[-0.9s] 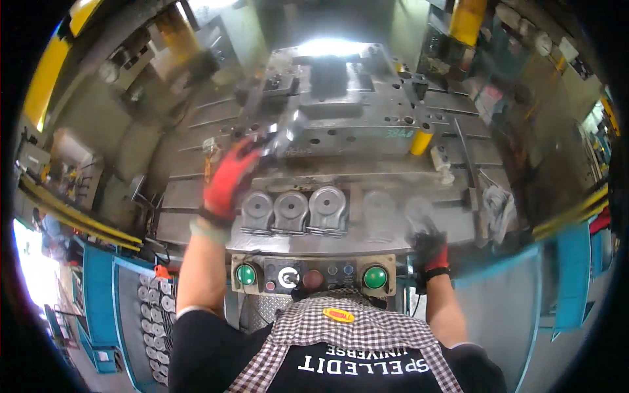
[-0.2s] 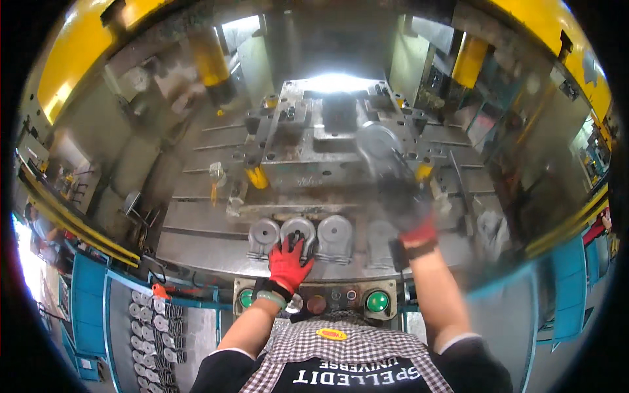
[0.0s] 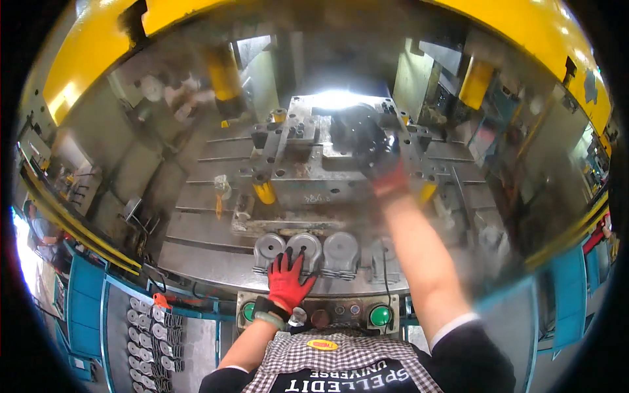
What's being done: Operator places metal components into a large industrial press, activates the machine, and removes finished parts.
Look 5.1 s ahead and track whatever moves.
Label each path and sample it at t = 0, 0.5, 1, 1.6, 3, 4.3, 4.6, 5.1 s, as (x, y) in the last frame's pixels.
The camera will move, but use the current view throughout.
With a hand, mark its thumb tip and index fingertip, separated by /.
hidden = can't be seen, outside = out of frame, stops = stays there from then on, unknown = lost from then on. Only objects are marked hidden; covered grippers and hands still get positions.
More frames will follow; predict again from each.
left hand: (314, 278)/(301, 255) (262, 290)/(250, 274) (266, 324)/(256, 310) (267, 321)/(255, 309) (366, 133)/(347, 111) (226, 278)/(202, 272) (178, 298)/(170, 318) (145, 282)/(147, 277)
right hand: (387, 133)/(370, 120) (382, 131)/(356, 127) (378, 327)/(381, 312) (374, 329)/(377, 313) (416, 281)/(395, 274) (414, 261)/(396, 250) (407, 266)/(407, 250) (395, 277)/(393, 266)

